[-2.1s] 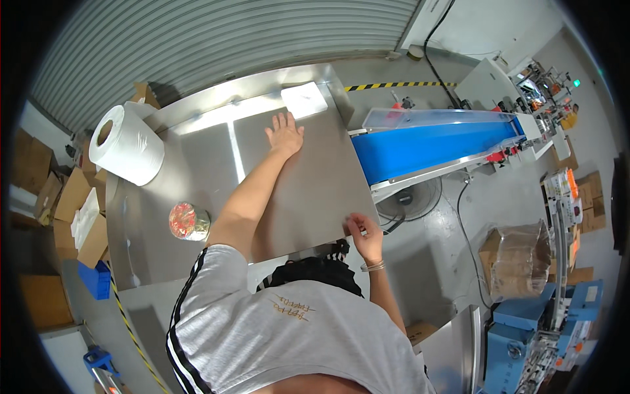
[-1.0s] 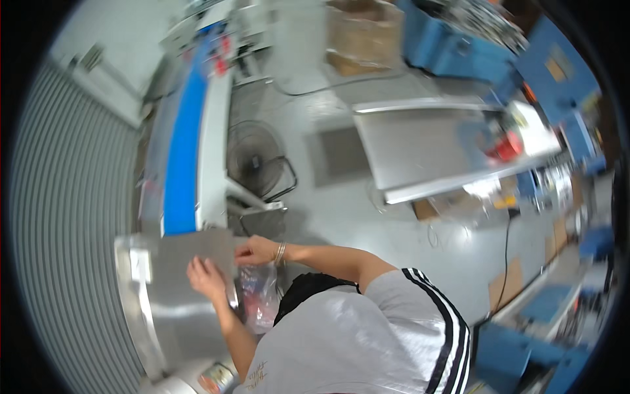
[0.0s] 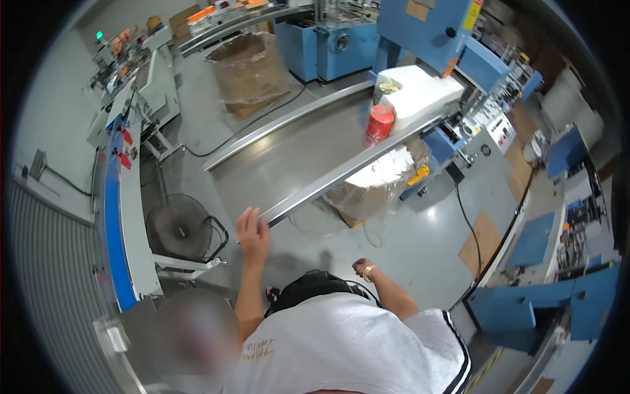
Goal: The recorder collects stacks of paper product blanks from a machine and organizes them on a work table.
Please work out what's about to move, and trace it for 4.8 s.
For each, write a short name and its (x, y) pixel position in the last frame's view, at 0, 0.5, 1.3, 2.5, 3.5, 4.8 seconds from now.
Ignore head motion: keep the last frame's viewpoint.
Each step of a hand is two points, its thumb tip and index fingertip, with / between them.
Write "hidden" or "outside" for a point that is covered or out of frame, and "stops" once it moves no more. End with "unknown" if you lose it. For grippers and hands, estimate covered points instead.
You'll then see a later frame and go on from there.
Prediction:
left hand: (261, 223)/(255, 210) (288, 203)/(282, 198) (325, 145)/(324, 143) (374, 104)/(376, 95) (312, 159)/(313, 160) (315, 161)/(317, 163)
right hand: (353, 267)/(354, 271) (376, 265)/(375, 268) (365, 175)/(363, 166) (363, 183)/(356, 174) (352, 157)/(352, 153) (355, 152)/(354, 149)

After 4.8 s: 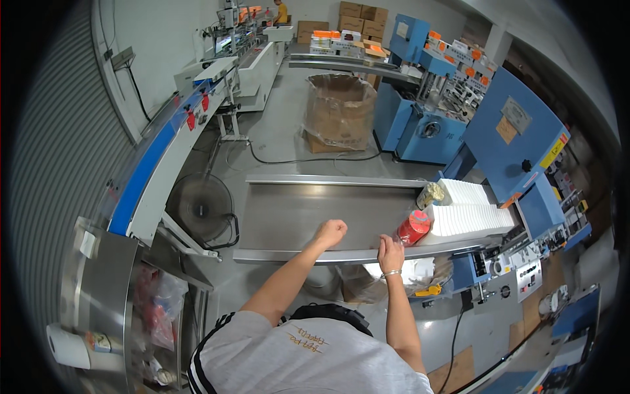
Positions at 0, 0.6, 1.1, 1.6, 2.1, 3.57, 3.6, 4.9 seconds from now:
right hand: (382, 240)/(382, 237) (381, 241)/(381, 237) (379, 241)/(380, 238) (380, 241)/(380, 238) (380, 241)/(380, 238) (370, 239)/(373, 236) stops

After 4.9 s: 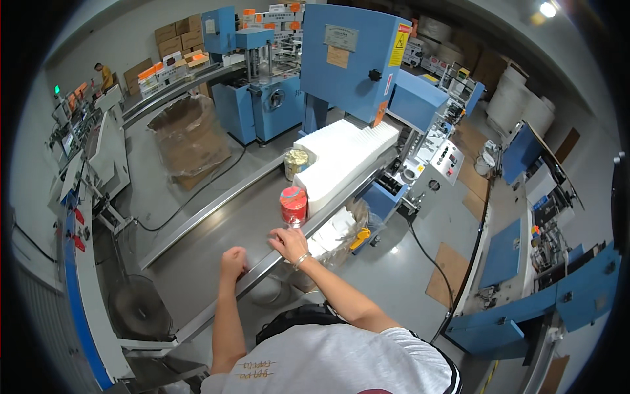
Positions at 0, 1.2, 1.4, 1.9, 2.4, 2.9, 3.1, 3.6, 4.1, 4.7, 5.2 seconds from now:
red plastic jar: (293, 206) (293, 206) (293, 206) (293, 206) (293, 206) (293, 206) (293, 206) (293, 206) (293, 206) (290, 212) (249, 204)
left hand: (243, 250)/(246, 251) (238, 251)/(240, 256) (249, 239)/(251, 244) (253, 233)/(254, 244) (246, 234)/(249, 243) (241, 233)/(245, 242) (242, 232)/(246, 242) (254, 231)/(259, 240) (257, 231)/(256, 227) (298, 227)/(279, 205) (277, 218)/(262, 204)
right hand: (272, 241)/(273, 235) (259, 257)/(255, 248) (262, 249)/(259, 245) (269, 253)/(268, 252) (272, 259)/(265, 254) (273, 261)/(265, 252) (275, 260)/(267, 251) (287, 258)/(280, 250) (295, 255)/(289, 250) (302, 217)/(297, 209) (307, 217)/(299, 208)

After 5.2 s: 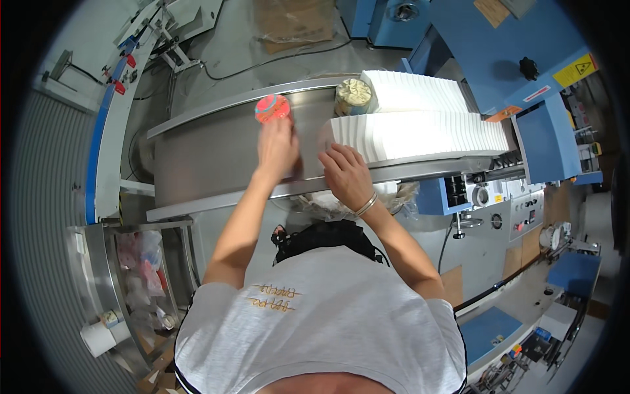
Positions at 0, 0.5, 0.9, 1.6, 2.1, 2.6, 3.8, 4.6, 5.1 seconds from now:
long row of folded white paper blanks: (413, 136) (413, 136) (413, 136) (413, 136) (413, 136) (408, 141) (403, 136) (255, 152) (267, 151)
left hand: (302, 145)/(292, 122) (342, 171)/(329, 145) (339, 172)/(323, 153) (334, 171)/(321, 154) (334, 171)/(321, 155) (329, 170)/(315, 159) (345, 140)/(323, 138) (196, 171)/(193, 167) (209, 169)/(201, 161)
right hand: (327, 169)/(322, 156) (348, 183)/(349, 171) (366, 178)/(370, 167) (465, 158)/(481, 151) (467, 159)/(477, 148) (463, 155)/(469, 147) (458, 136)/(464, 147) (319, 147)/(333, 128) (268, 118)/(287, 104)

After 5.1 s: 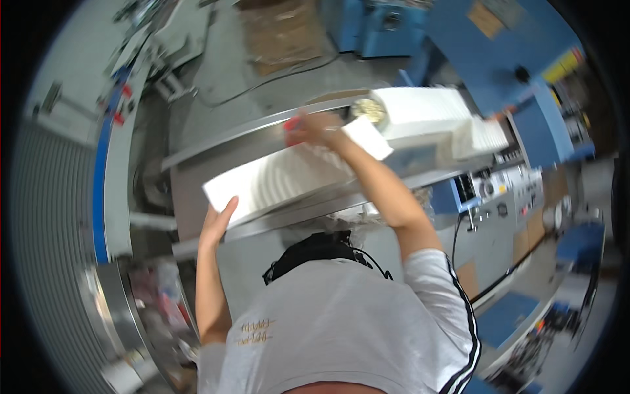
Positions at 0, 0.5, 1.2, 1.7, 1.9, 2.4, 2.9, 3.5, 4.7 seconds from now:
red plastic jar: (297, 131) (407, 104) (447, 145) (447, 145) (447, 145) (447, 145) (447, 145) hidden hidden
long row of folded white paper blanks: (290, 175) (291, 174) (296, 174) (263, 189) (260, 189) (261, 191) (212, 183) (117, 306) (116, 307)
left hand: (236, 199)/(222, 192) (227, 202)/(213, 193) (222, 197)/(214, 195) (198, 203)/(199, 200) (187, 203)/(198, 200) (209, 203)/(208, 192) (176, 219)/(170, 202) (125, 334)/(131, 331) (110, 264)/(116, 258)
right hand: (290, 143)/(303, 127) (401, 112)/(427, 88) (377, 124)/(382, 129) (330, 168)/(346, 169) (345, 141)/(347, 158) (316, 170)/(325, 161) (270, 160)/(278, 135) (104, 283)/(103, 277) (130, 347)/(131, 359)

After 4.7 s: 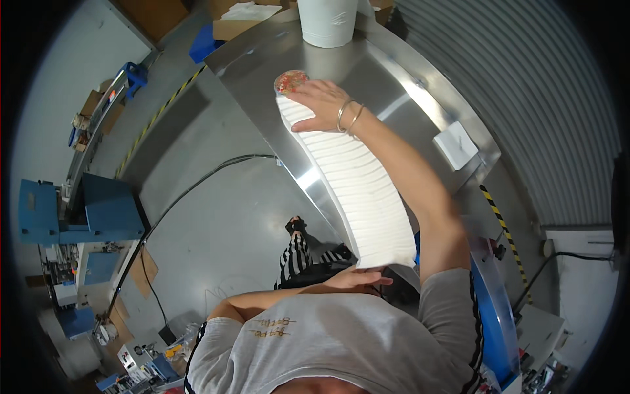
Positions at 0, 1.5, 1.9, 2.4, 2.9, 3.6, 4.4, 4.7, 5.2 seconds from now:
long row of folded white paper blanks: (356, 187) (334, 149) stops
small stack of white paper blanks: hidden (412, 248) (434, 251) (481, 303) (481, 303) (481, 303) hidden hidden hidden
small stack of white paper blanks: hidden hidden hidden hidden (468, 280) (457, 266) (514, 345) stops
small stack of white paper blanks: hidden hidden hidden hidden hidden hidden (453, 261) (478, 296) (478, 296)
small stack of white paper blanks: hidden hidden hidden hidden hidden hidden hidden (393, 226) (447, 254)
left hand: (379, 275)/(388, 266) (389, 237)/(404, 232) (388, 227)/(399, 217) (380, 224)/(399, 219) (378, 229)/(396, 225) (382, 221)/(396, 212) (377, 211)/(391, 203) (375, 213)/(389, 210) (372, 207)/(387, 198)
right hand: (297, 130)/(294, 97) (405, 242)/(420, 223) (452, 245)/(445, 247) (428, 242)/(445, 229) (401, 231)/(412, 214) (462, 263)/(460, 267) (458, 261)/(469, 265) (414, 236)/(429, 216) (459, 255)/(465, 260)

